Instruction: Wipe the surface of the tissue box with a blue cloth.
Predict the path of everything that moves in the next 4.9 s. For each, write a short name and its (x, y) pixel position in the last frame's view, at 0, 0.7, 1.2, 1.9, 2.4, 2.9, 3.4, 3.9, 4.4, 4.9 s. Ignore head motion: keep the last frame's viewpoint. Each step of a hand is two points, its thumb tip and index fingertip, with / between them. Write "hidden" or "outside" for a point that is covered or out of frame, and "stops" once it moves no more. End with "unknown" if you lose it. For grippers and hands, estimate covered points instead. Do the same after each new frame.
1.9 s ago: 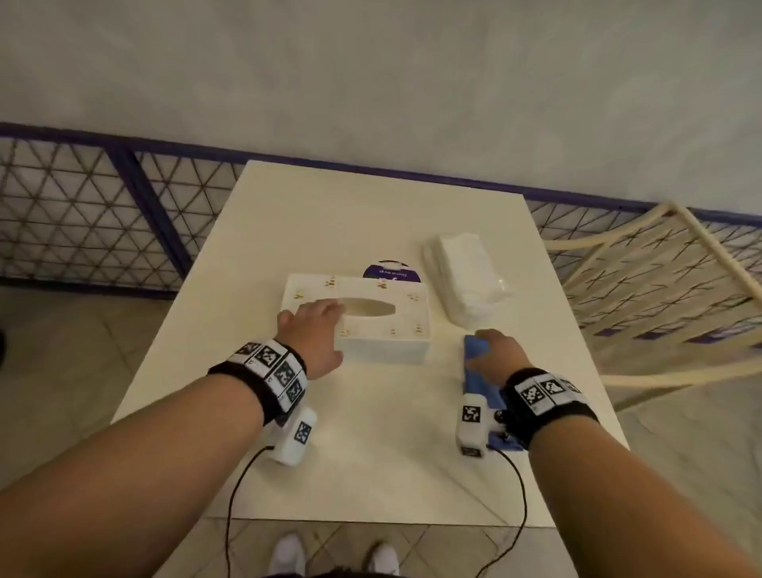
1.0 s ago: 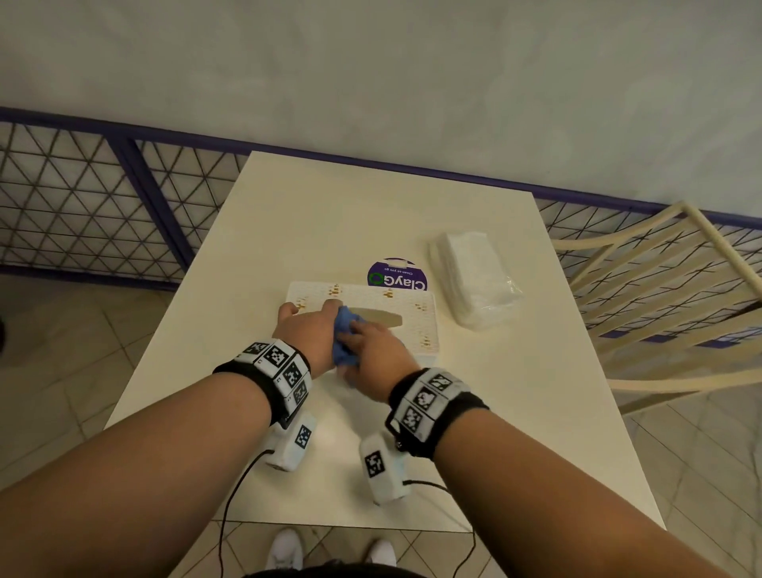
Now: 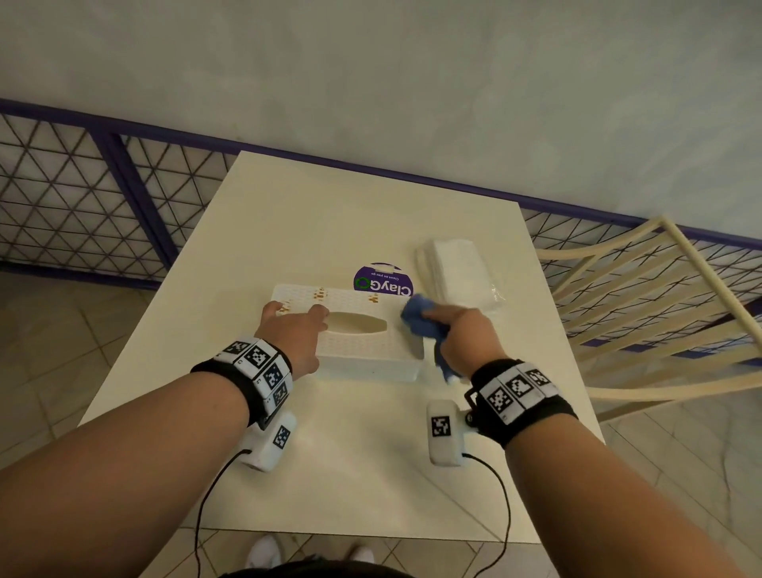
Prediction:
white tissue box cover: (349, 330) (344, 330) (347, 329) (347, 332) (347, 341) (346, 341) (343, 340) (363, 351) (352, 340) (352, 340)
blue cloth: (429, 328) (387, 329) (345, 337) (404, 344) (391, 360) (381, 351) (368, 333) (443, 346) (413, 335) (411, 332)
left hand: (313, 358)/(327, 313) (319, 351)/(335, 325) (313, 350)/(321, 342) (309, 352)/(334, 331) (380, 389)/(361, 367) (384, 403)/(367, 373) (383, 404)/(369, 369) (319, 397)/(343, 353) (299, 370)/(341, 342) (305, 375)/(337, 346)
right hand: (439, 333)/(425, 310) (383, 348)/(382, 329) (326, 359)/(327, 337) (409, 368)/(396, 351) (400, 357)/(390, 340) (377, 383)/(375, 344) (371, 363)/(360, 326) (453, 337)/(442, 318) (416, 356)/(413, 326) (420, 342)/(409, 322)

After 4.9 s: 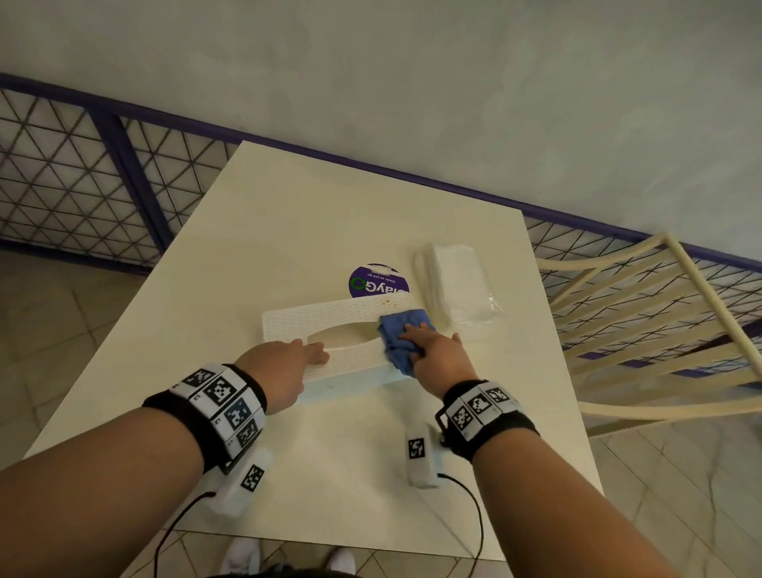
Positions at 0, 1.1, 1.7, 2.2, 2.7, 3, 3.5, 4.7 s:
blue cloth: (404, 337) (355, 311) (347, 312) (400, 320) (306, 341) (375, 347) (345, 347) (390, 351)
left hand: (290, 377)/(326, 347) (296, 376)/(327, 353) (300, 377)/(327, 348) (292, 383)/(298, 307) (277, 373)/(289, 306) (275, 361)/(290, 307) (269, 364)/(285, 306) (270, 363)/(285, 284)
right hand: (412, 348)/(402, 327) (344, 344)/(341, 310) (356, 337)/(347, 310) (394, 335)/(398, 311) (314, 361)/(301, 334) (393, 366)/(373, 342) (360, 365)/(340, 356) (404, 370)/(387, 363)

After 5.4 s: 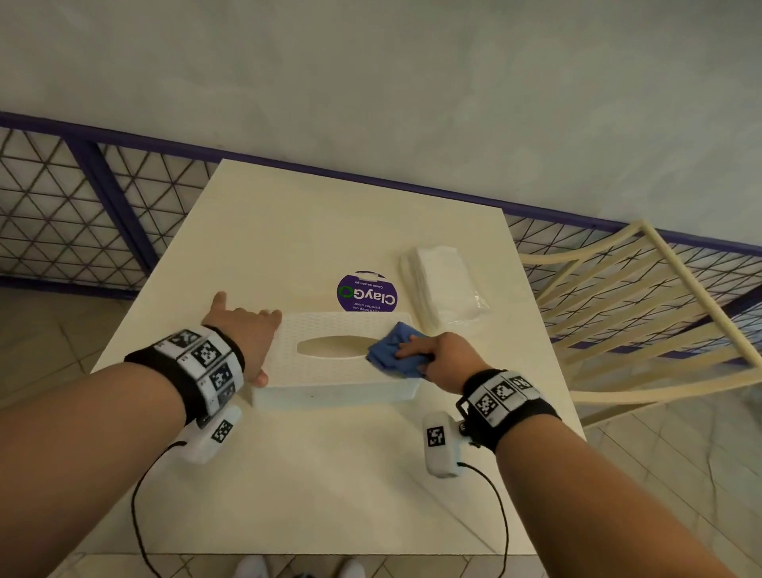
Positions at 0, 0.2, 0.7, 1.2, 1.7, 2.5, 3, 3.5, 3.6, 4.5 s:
white tissue box cover: (338, 356) (340, 356) (364, 342) (340, 291) (333, 290) (346, 336) (333, 364) (326, 315) (322, 306) (326, 297)
blue cloth: (399, 350) (442, 358) (441, 347) (339, 346) (331, 349) (399, 263) (423, 319) (387, 308) (374, 303) (361, 294)
left hand: (267, 375)/(276, 317) (310, 368)/(329, 349) (348, 325)/(341, 339) (325, 307)/(337, 308) (316, 303)/(326, 296) (323, 320)/(341, 307) (321, 341)/(348, 327) (351, 390)/(341, 274) (343, 373)/(332, 275) (318, 335)/(298, 267)
right hand: (419, 366)/(398, 354) (454, 347)/(439, 332) (466, 323)/(453, 309) (333, 371)/(328, 318) (323, 360)/(321, 310) (388, 266)/(393, 225) (411, 280)/(411, 276) (389, 270)/(389, 264) (376, 268)/(375, 264) (370, 271)/(381, 237)

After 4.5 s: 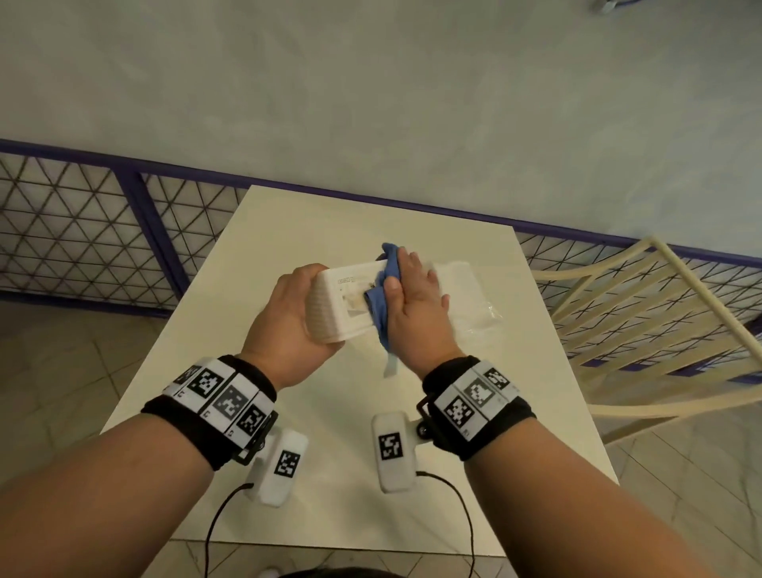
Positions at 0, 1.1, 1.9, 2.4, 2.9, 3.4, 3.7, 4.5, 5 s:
white tissue box cover: (352, 300) (350, 308) (383, 310) (378, 310) (376, 323) (352, 331) (359, 325) (339, 317) (310, 313)
blue cloth: (383, 298) (355, 308) (337, 301) (333, 313) (329, 311) (367, 319) (367, 311) (434, 324) (381, 295)
white tissue box base tray: hidden hidden hidden hidden hidden hidden hidden (345, 360) (332, 349)
left hand: (345, 335)/(328, 274) (336, 348)/(336, 251) (326, 355)/(317, 294) (321, 358)/(304, 296) (322, 364)/(313, 308) (314, 371)/(305, 310) (311, 373)/(301, 309) (298, 357)/(270, 260) (324, 337)/(326, 277)
right hand: (392, 276)/(401, 247) (336, 336)/(350, 260) (317, 336)/(315, 281) (324, 342)/(312, 307) (309, 335)/(304, 294) (336, 327)/(346, 289) (346, 331)/(345, 290) (399, 354)/(426, 270) (381, 333)/(382, 267)

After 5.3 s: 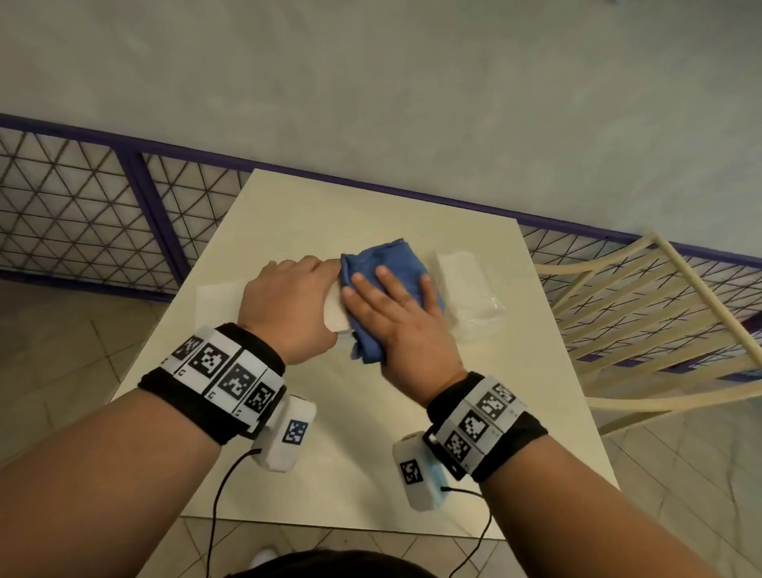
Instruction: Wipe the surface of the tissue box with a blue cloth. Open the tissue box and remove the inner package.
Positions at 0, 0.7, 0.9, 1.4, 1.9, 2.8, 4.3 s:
white tissue box cover: (310, 304) (333, 302) (346, 296) (343, 295) (329, 304) (317, 347) (330, 326)
blue cloth: (383, 288) (402, 312) (418, 318) (414, 284) (408, 286) (466, 422) (439, 402)
white tissue box base tray: (342, 333) (352, 335) (355, 335) (326, 352) (313, 367) hidden hidden
left hand: (339, 323)/(341, 273) (336, 332)/(333, 266) (331, 335)/(321, 262) (327, 343)/(313, 279) (333, 350)/(317, 290) (327, 373)/(350, 324) (317, 398)/(341, 375)
right hand: (368, 339)/(351, 288) (393, 307)/(395, 259) (407, 307)/(416, 268) (403, 279)/(395, 243) (353, 287)/(353, 244) (434, 419)/(445, 377) (354, 374)/(332, 290)

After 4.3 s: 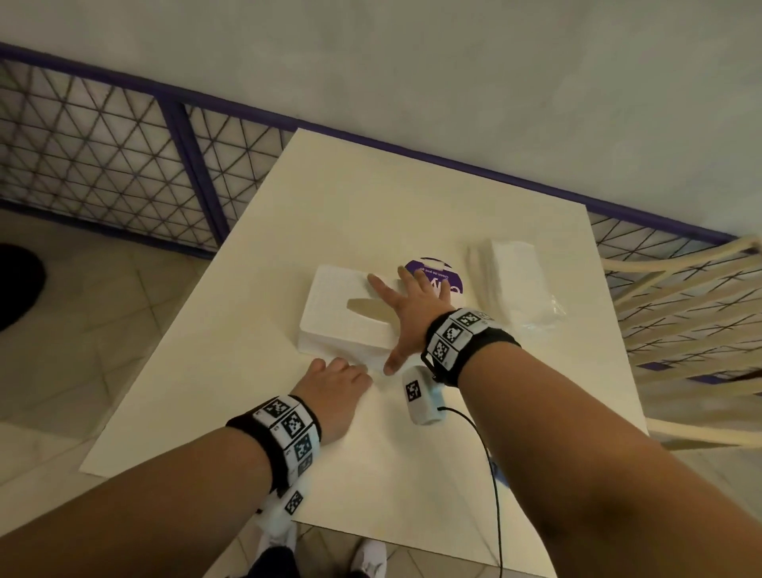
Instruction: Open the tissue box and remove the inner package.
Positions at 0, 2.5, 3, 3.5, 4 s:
white tissue box cover: (367, 318) hidden (346, 246) stops

